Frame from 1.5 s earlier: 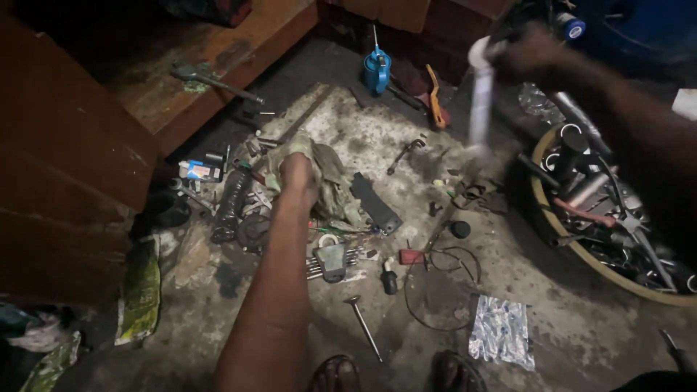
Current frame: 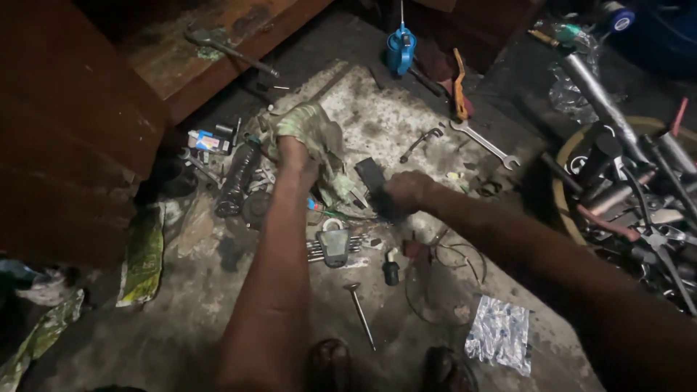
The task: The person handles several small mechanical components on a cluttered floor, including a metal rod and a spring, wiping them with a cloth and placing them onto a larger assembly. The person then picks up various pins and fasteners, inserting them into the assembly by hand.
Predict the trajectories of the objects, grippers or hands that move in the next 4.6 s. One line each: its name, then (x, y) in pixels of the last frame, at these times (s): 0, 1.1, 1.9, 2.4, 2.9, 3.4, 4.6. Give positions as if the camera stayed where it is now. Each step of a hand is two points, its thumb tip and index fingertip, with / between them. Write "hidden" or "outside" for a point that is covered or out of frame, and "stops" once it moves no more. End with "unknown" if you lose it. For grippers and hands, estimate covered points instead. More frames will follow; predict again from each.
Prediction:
pale green striped cloth: (316, 142) (345, 139) (348, 138) (345, 150) (348, 143) (358, 138) (266, 137)
large silver open-end wrench: (485, 145) (482, 124) (462, 145) (599, 68) hidden hidden hidden
bunch of small silver wrenches: (332, 247) (332, 247) (332, 247) (332, 247) (332, 247) (332, 247) (335, 231)
olive green wrench pouch: (334, 246) (334, 246) (334, 246) (334, 246) (334, 246) (334, 246) (344, 230)
left hand: (297, 115)/(309, 113) (336, 120)/(346, 117) (334, 122)/(349, 118) (326, 133)/(342, 129) (333, 123)/(351, 119) (342, 120)/(357, 112) (240, 122)/(259, 112)
right hand: (394, 210)/(390, 204) (475, 152)/(485, 150) (476, 150)/(483, 146) (622, 94)/(613, 104) outside (613, 96)/(623, 77) (363, 239)/(355, 226)

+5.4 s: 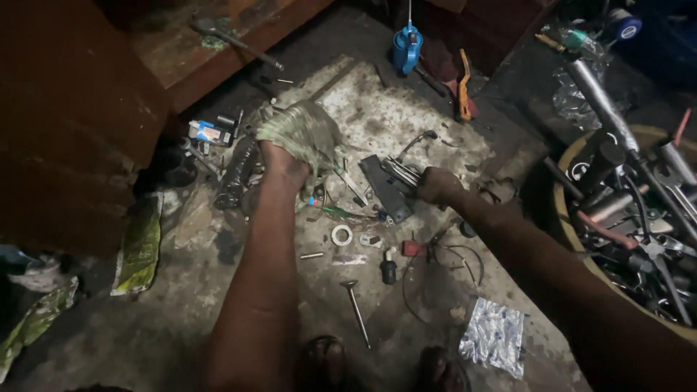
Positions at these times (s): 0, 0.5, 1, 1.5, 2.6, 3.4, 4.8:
pale green striped cloth: (302, 133) (310, 139) (326, 146) (339, 149) (354, 153) (346, 155) (377, 169)
bunch of small silver wrenches: (403, 172) (397, 169) (389, 155) (376, 147) (384, 163) (446, 147) (368, 150)
olive green wrench pouch: (423, 185) (409, 181) (394, 176) (377, 170) (371, 143) (376, 147) hidden
left hand: (277, 115)/(299, 109) (289, 119)/(307, 119) (303, 123)/(326, 124) (354, 142)/(357, 147) (366, 153)/(363, 164) (350, 120)/(350, 127) (342, 148)/(355, 151)
right hand: (407, 194)/(424, 193) (403, 187)/(412, 166) (387, 172)/(394, 162) (370, 159)/(372, 148) (372, 168)/(371, 166) (439, 151)/(441, 159) (399, 144)/(396, 150)

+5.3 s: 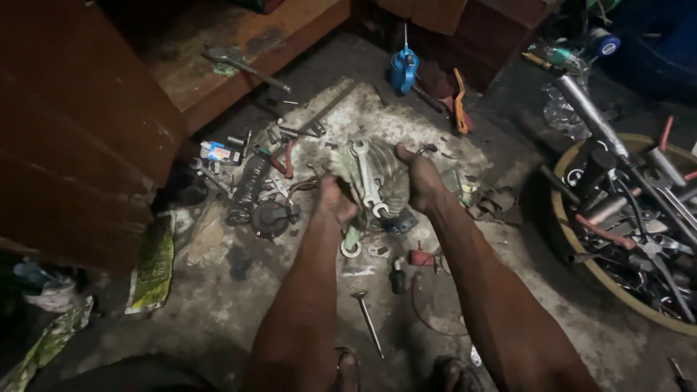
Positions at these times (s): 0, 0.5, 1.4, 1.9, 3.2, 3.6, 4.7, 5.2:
pale green striped cloth: (379, 180) (361, 176) (365, 174) (386, 173) (368, 171) (377, 179) (368, 187) (367, 186)
bunch of small silver wrenches: (368, 180) (340, 177) (355, 172) (363, 169) hidden hidden (380, 213) (382, 214)
left hand: (338, 161)/(356, 156) (297, 158)/(315, 143) (361, 159)/(379, 154) (351, 152)/(361, 148) (352, 141)/(375, 137) (363, 147)/(378, 145) (354, 160)/(364, 156) (351, 160)/(362, 156)
right hand: (398, 147)/(378, 153) (378, 158)/(373, 155) (368, 152)/(366, 145) (401, 128)/(386, 131) (366, 139)/(365, 116) (378, 162)/(374, 136) (370, 172)/(381, 161) (369, 171)/(378, 155)

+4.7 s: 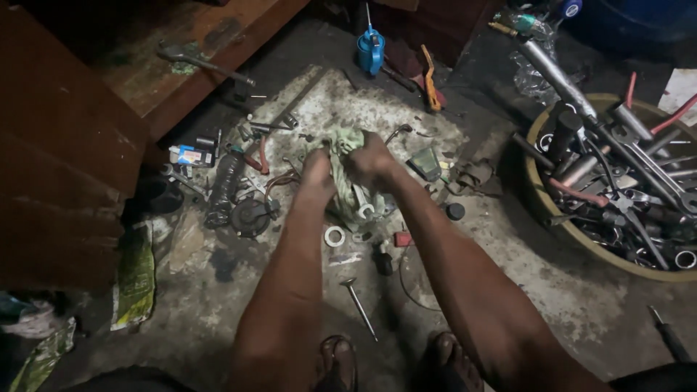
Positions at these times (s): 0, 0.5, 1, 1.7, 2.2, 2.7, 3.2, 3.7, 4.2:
pale green striped cloth: (346, 174) (346, 173) (351, 162) (359, 169) (353, 167) (349, 177) (320, 170) (341, 164) (358, 153)
bunch of small silver wrenches: (362, 198) (363, 199) (361, 189) (364, 187) (362, 189) (344, 170) (341, 159) (363, 137) (409, 96)
left hand: (330, 148)/(340, 143) (327, 149)/(338, 143) (339, 152)/(350, 149) (346, 157)/(357, 154) (333, 152)/(347, 147) (317, 150)/(330, 141) (284, 153)/(302, 142) (308, 125)/(326, 120) (324, 121)/(349, 106)
right hand: (346, 159)/(356, 146) (344, 158)/(352, 141) (357, 156)/(373, 132) (356, 154)/(355, 142) (352, 159)/(368, 127) (357, 145)/(359, 123) (329, 161)/(341, 144) (354, 144)/(359, 135) (397, 102)/(398, 97)

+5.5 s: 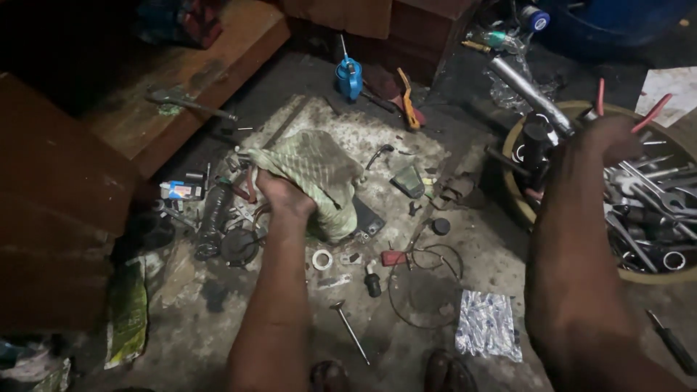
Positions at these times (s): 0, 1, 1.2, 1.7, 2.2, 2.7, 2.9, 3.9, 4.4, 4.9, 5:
pale green striped cloth: (314, 172) (132, 157) (99, 162) (164, 208) (227, 175) (284, 183) (282, 182) (300, 161) (272, 156) (322, 198) (319, 199)
scissors with brown handles: hidden (256, 213) (247, 216) (240, 218) (264, 142) (279, 142) (285, 153) (311, 158) (312, 129) (329, 132) (343, 117)
left hand: (261, 153)/(292, 132) (14, 117)/(94, 102) (3, 127)/(79, 113) (89, 183)/(141, 169) (196, 134)/(225, 139) (265, 130)/(264, 132) (253, 127)/(259, 126) (294, 130)/(296, 130) (253, 119)/(268, 119) (319, 149)/(320, 148) (324, 157)/(320, 153)
right hand: (607, 134)/(608, 138) (268, 214)/(275, 202) (249, 218)/(246, 205) (248, 217)/(259, 212) (267, 143)/(271, 131) (280, 143)/(287, 125) (284, 153)/(293, 134) (306, 152)/(316, 124) (315, 133)/(316, 114) (342, 123)/(340, 130) (357, 112)/(356, 120)

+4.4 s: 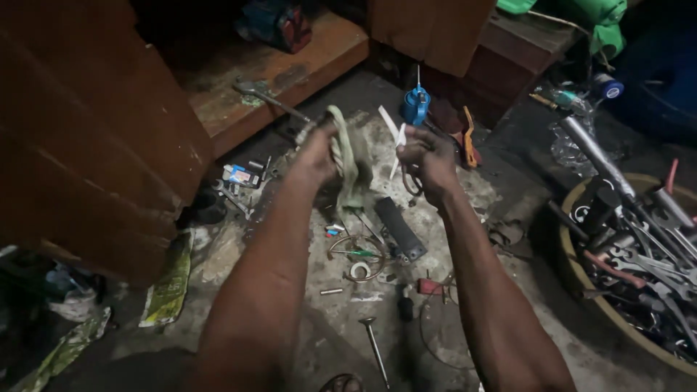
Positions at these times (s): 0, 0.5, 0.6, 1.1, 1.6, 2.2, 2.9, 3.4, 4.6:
pale green striped cloth: (348, 163) (385, 213) (381, 214) (368, 189) (377, 196) (374, 183) (390, 183) (404, 177) (379, 166)
scissors with brown handles: (401, 147) (413, 154) (428, 142) (427, 137) (385, 138) (379, 140) (391, 133) (395, 135) hidden
left hand: (341, 127)/(353, 129) (394, 167)/(393, 166) (396, 175)/(392, 171) (372, 149)/(377, 148) (387, 145)/(389, 147) (373, 152)/(375, 151) (387, 133)/(379, 135) (388, 141)/(387, 142) (378, 124)/(394, 125)
right hand: (400, 151)/(403, 134) (425, 147)/(420, 154) (440, 141)/(437, 148) (430, 139)/(427, 139) (403, 156)/(404, 150) (386, 165)/(396, 153) (417, 134)/(423, 150) (438, 136)/(437, 140) (661, 184)/(646, 185)

